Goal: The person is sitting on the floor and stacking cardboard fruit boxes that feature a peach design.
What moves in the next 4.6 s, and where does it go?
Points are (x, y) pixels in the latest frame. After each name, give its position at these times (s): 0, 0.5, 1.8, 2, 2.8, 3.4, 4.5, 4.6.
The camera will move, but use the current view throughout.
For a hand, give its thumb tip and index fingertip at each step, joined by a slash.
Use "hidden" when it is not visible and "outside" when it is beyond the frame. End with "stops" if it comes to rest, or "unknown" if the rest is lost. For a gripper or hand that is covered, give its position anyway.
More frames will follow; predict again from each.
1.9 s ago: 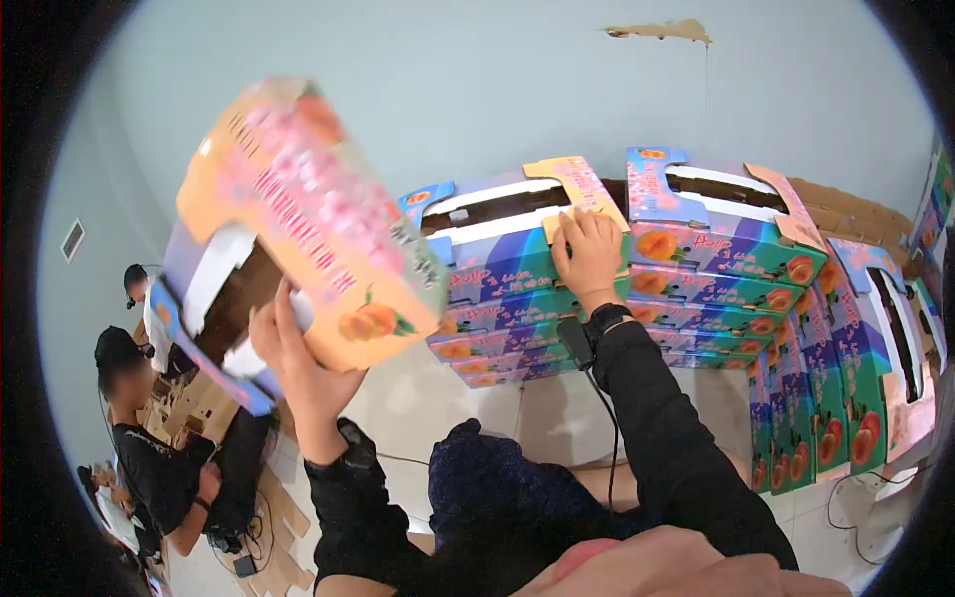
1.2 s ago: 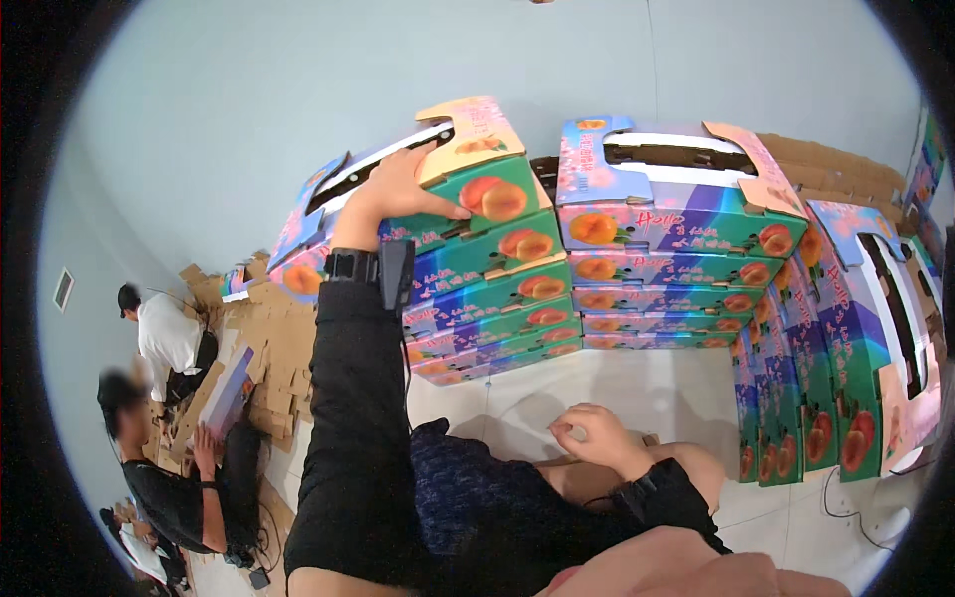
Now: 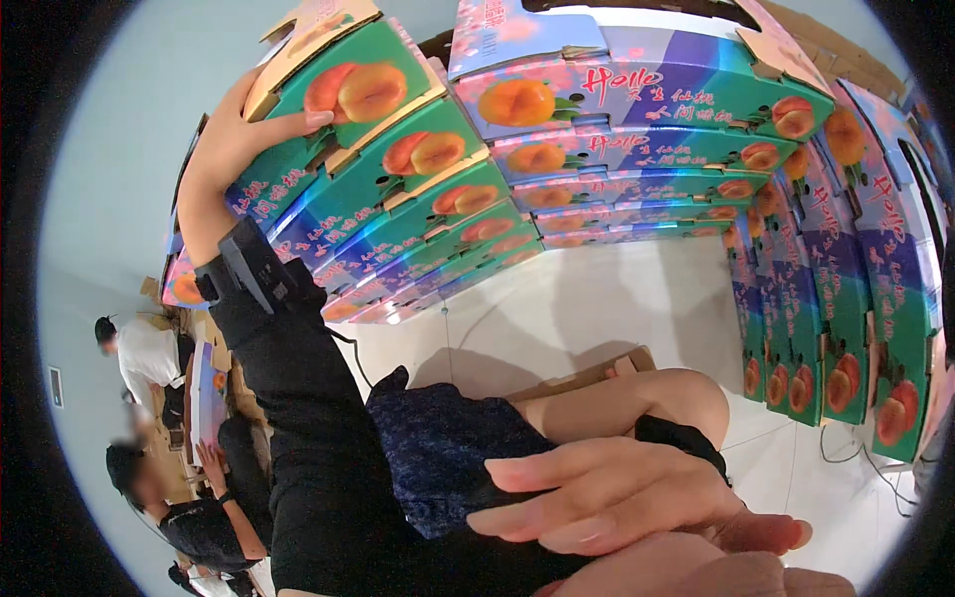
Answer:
peach-print cardboard box: (284, 134) (282, 131) (204, 218) stops
peach-print cardboard box: (642, 72) (642, 72) (642, 72) (642, 72) (642, 72) (642, 72) (603, 54) (618, 44)
left hand: (315, 117)/(296, 75) (313, 120)/(294, 72) (533, 359)/(529, 356) (539, 363)/(535, 359) (570, 357)/(565, 358) (558, 363)/(557, 363) (574, 388)/(567, 369) (576, 387)/(568, 368)
right hand: (809, 495)/(557, 546) (838, 529)/(609, 558) (540, 371)/(542, 366) (545, 370)/(547, 365) (548, 361)/(553, 356) (576, 348)/(584, 347) (623, 50)/outside (624, 28)/outside

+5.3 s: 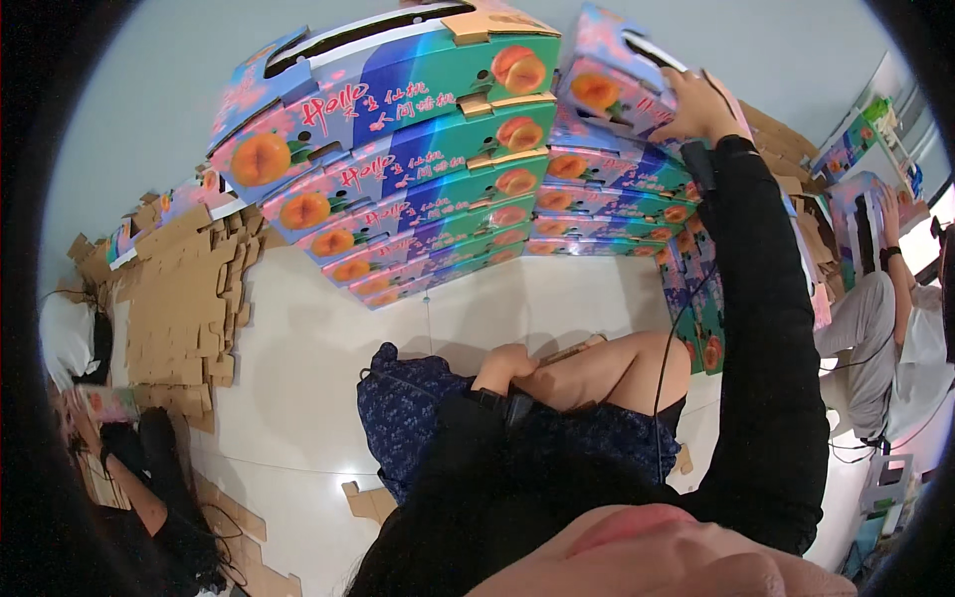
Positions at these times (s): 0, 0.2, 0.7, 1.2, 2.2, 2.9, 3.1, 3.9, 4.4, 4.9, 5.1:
peach-print cardboard box: (380, 90) (380, 90) (380, 90) (380, 90) (369, 86) (375, 81) (458, 76) (683, 80) (636, 109) (639, 107) (642, 99)
peach-print cardboard box: (649, 87) (714, 92) (802, 238) (791, 225) hidden hidden hidden (799, 224) stops
left hand: (537, 363)/(522, 360) (546, 360)/(533, 357) (546, 366)/(529, 362) (551, 362)/(536, 363) (558, 362)/(545, 356) (560, 361)/(547, 355) (561, 361)/(547, 353) (558, 366)/(547, 375) (557, 366)/(542, 367) stops
right hand: (659, 136)/(667, 72) (717, 128)/(741, 75) (780, 237)/(807, 207) (767, 218)/(798, 195) (427, 65)/outside (408, 101)/(412, 18) (511, 102)/(491, 16) (712, 139)/(721, 64) (664, 150)/(662, 86) (667, 147)/(663, 88) (659, 148)/(659, 94)

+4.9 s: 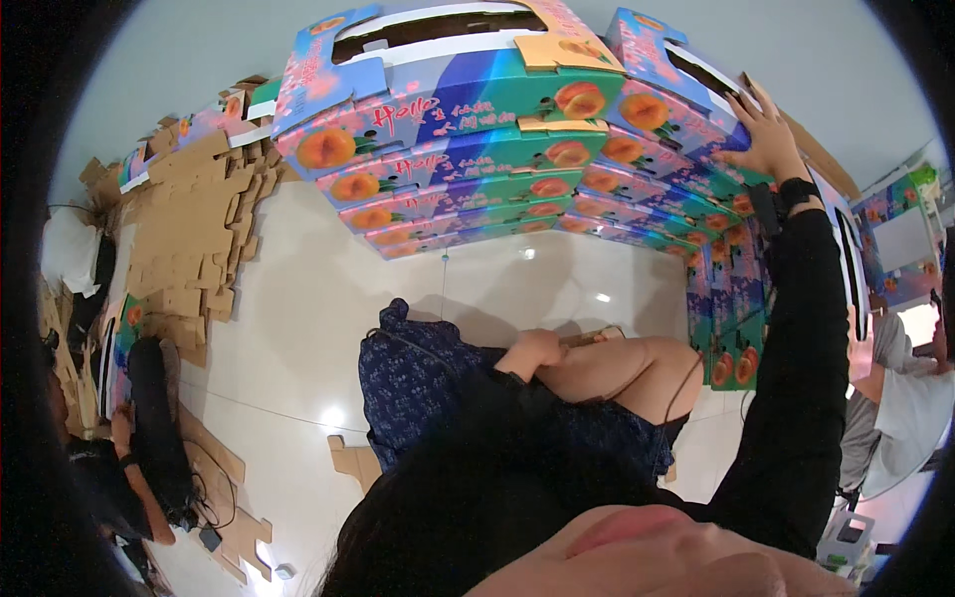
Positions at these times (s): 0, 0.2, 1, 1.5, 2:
peach-print cardboard box: (698, 104) (704, 97) (677, 150) stops
left hand: (565, 349)/(549, 348) (563, 347)/(546, 345) (526, 357)/(521, 345) (518, 363)/(519, 343) (507, 366)/(510, 346)
right hand: (724, 154)/(732, 93) (717, 154)/(730, 100) (525, 340)/(523, 335) (516, 352)/(514, 338) (517, 349)/(515, 336)

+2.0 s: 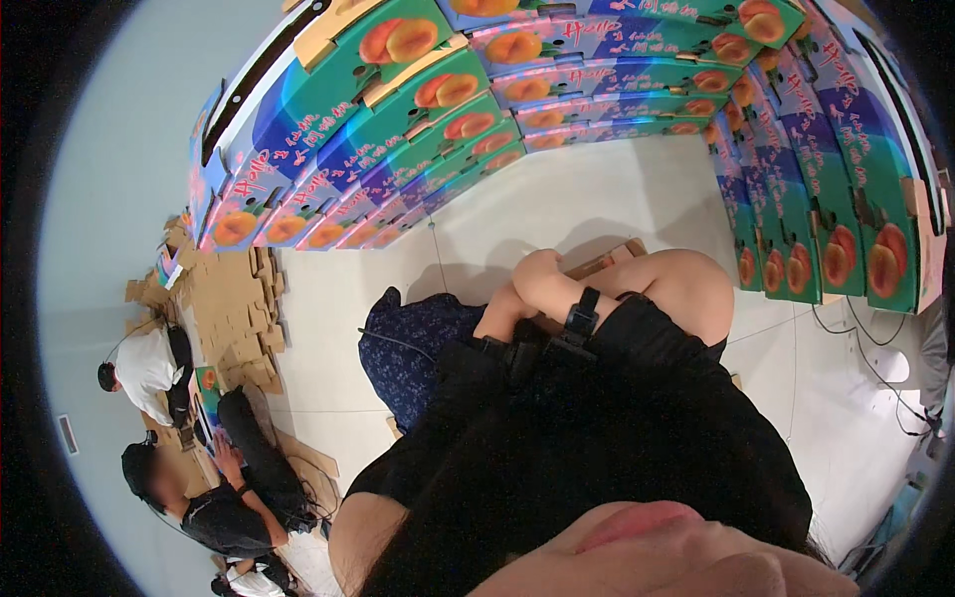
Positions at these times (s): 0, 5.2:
left hand: (542, 306)/(543, 283) (266, 436)/(234, 415)

